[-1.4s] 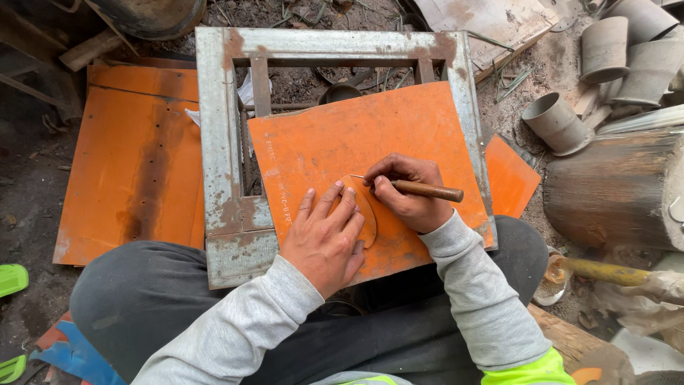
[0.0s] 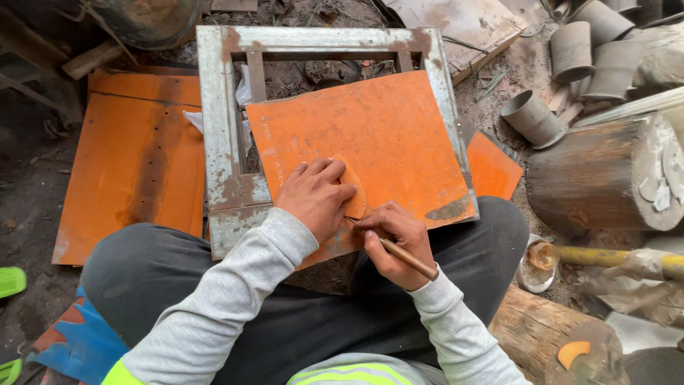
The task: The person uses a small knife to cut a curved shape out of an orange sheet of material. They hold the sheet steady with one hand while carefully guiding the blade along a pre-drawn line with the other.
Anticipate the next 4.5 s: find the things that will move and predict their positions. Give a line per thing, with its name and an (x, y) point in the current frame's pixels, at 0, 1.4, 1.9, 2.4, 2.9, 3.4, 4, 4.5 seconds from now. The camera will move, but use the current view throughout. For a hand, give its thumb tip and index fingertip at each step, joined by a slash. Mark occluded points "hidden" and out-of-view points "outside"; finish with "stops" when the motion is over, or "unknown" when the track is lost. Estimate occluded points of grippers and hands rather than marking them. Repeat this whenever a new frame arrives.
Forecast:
wooden-handled scribing knife: (398, 251) (337, 109) (337, 102) (446, 100) (365, 161) (354, 159) (426, 181) (383, 238)
small curved orange template: (354, 192) (341, 183) (339, 176) (340, 174) (340, 182) (336, 179) (346, 188) (334, 198)
left hand: (343, 206)/(343, 198) (362, 205)/(355, 186) (362, 202)/(355, 184) (354, 206)/(353, 187) (347, 212)/(328, 156) (347, 215)/(324, 154) (346, 208)/(325, 154) (330, 220)/(318, 171)
right hand: (370, 233)/(361, 226) (326, 140)/(329, 139) (323, 135)/(326, 134) (404, 121)/(403, 124) (343, 189)/(345, 184) (339, 190)/(341, 186) (387, 175)/(380, 167) (365, 216)/(353, 208)

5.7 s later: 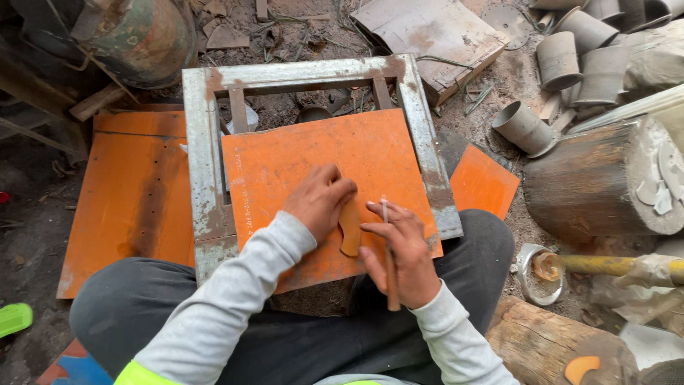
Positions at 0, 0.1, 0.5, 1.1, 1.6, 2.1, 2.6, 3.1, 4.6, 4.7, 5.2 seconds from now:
wooden-handled scribing knife: (390, 259) (383, 257) (378, 256) (374, 250) (371, 248) (371, 248) (369, 248) (370, 247) stops
small curved orange template: (349, 225) (348, 220) (345, 216) (342, 211) (341, 209) (340, 209) (339, 210) (340, 209) (343, 203) stops
left hand: (341, 197)/(350, 187) (331, 181)/(343, 168) (307, 204)/(313, 193) (309, 203)/(314, 195) (308, 204)/(314, 193) (304, 201)/(310, 187) (300, 201)/(311, 193) (300, 201)/(311, 193) (338, 237)/(339, 205) stops
right hand: (367, 249)/(367, 226) (360, 252)/(359, 224) (354, 254)/(353, 224) (349, 248)/(348, 219) (345, 249)/(346, 217) (344, 250)/(345, 218) (344, 250)/(343, 219) (343, 250)/(344, 218) (348, 246)/(347, 215) stops

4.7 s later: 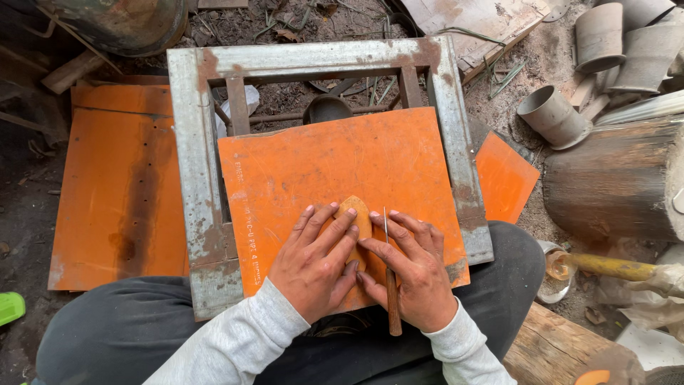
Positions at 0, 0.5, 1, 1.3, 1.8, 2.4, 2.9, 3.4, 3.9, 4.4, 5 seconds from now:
wooden-handled scribing knife: (390, 276) (392, 275) (394, 273) (395, 272) (395, 273) (395, 273) (427, 186) (420, 178) (415, 216) (469, 332) (393, 344)
left hand: (352, 267)/(355, 228) (352, 268)/(356, 224) (351, 279)/(352, 240) (349, 274)/(353, 238) (351, 273)/(355, 236) (350, 259)/(353, 230) (357, 272)/(353, 233) (357, 270)/(352, 232) (357, 275)/(353, 230) (357, 271)/(359, 231) (351, 262)/(355, 245)
right hand: (362, 273)/(363, 240) (365, 271)/(366, 236) (365, 270)/(366, 237) (365, 271)/(365, 237) (363, 270)/(364, 236) (367, 272)/(368, 241) (388, 182)/(378, 183) (380, 183)/(370, 186) (383, 200)/(371, 204) (423, 303)/(405, 300) (368, 305)/(363, 296)

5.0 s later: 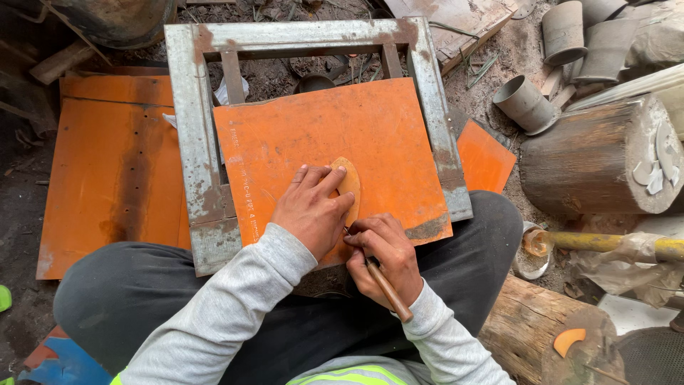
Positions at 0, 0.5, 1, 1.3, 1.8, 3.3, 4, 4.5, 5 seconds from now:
wooden-handled scribing knife: (382, 280) (473, 194) (338, 109) (335, 109) (339, 111) (342, 164) (444, 187) (423, 203) (407, 218)
small curved orange template: (351, 190) (345, 180) (329, 178) (328, 176) (330, 175) (334, 190) (343, 191) (297, 259) (356, 245)
orange sheet with white printed lettering: (330, 173) (330, 173) (330, 173) (330, 173) (330, 173) (330, 173) (330, 173) (297, 194) (300, 193)
left hand: (341, 216)/(345, 201) (343, 219)/(344, 195) (352, 210)/(347, 195) (352, 209)/(347, 196) (353, 210)/(349, 194) (350, 222)/(321, 164) (357, 223)/(332, 172) (306, 289)/(291, 241) (345, 241)/(349, 228)
right hand: (358, 249)/(353, 239) (436, 169)/(419, 174) (321, 144)/(323, 145) (319, 145)/(321, 146) (321, 146)/(324, 147) (335, 186)/(337, 178) (409, 177)/(403, 170) (392, 187)/(380, 185) (386, 199)/(379, 194)

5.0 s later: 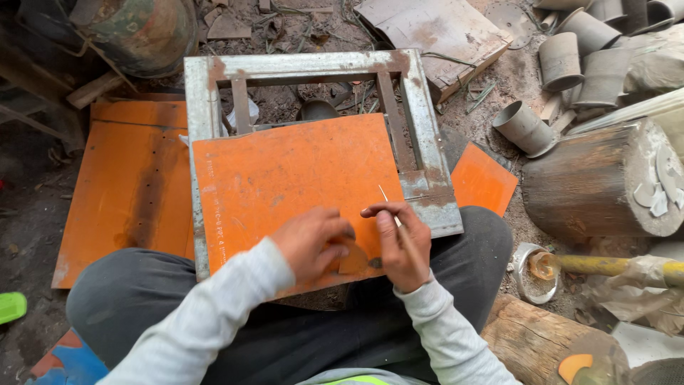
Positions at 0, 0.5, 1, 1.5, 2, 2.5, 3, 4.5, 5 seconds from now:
wooden-handled scribing knife: (402, 231) (368, 253) (362, 258) (359, 256) (360, 255) (360, 253) (359, 253) (410, 205) (395, 189)
small curved orange template: (354, 257) (346, 197) (342, 215) (340, 213) (342, 212) (343, 210) (341, 210) (347, 213) (349, 214)
left hand: (343, 253)/(347, 241) (316, 189)/(323, 176) (325, 206)/(328, 197) (316, 194)/(321, 187) (308, 198)/(322, 188) (307, 199)/(321, 188) (308, 199)/(321, 187) (340, 245)/(342, 211) (344, 247)/(344, 216)
right hand: (382, 213)/(375, 208) (352, 243)/(357, 217) (346, 250)/(349, 226) (343, 251)/(347, 229) (345, 248)/(347, 226) (346, 248)/(348, 226) (344, 247)/(347, 226) (383, 195)/(377, 191) (367, 184)/(357, 185)

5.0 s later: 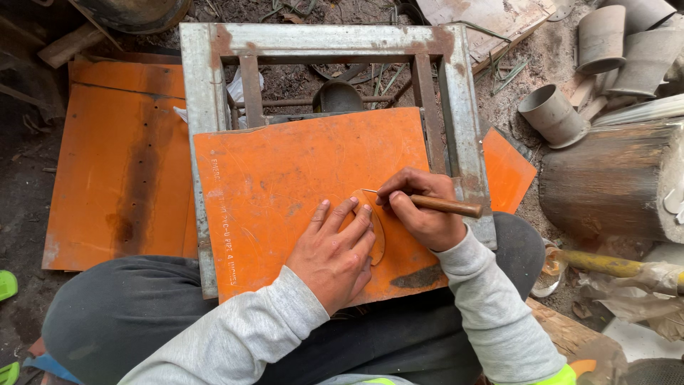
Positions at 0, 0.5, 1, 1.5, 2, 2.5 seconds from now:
wooden-handled scribing knife: (427, 202) (430, 282) (419, 330) (409, 329) (488, 227) (360, 140)
small curved orange template: (373, 227) (373, 230) (374, 237) (374, 232) (365, 227) (360, 217)
left hand: (366, 263)/(367, 229) (363, 267)/(367, 226) (360, 251)/(364, 231) (359, 254)/(365, 228) (371, 253)/(370, 227) (375, 256)/(369, 229)
right hand: (395, 193)/(383, 193) (407, 256)/(398, 251) (391, 306)/(383, 297) (381, 295)/(378, 286) (439, 210)/(433, 206) (344, 174)/(350, 175)

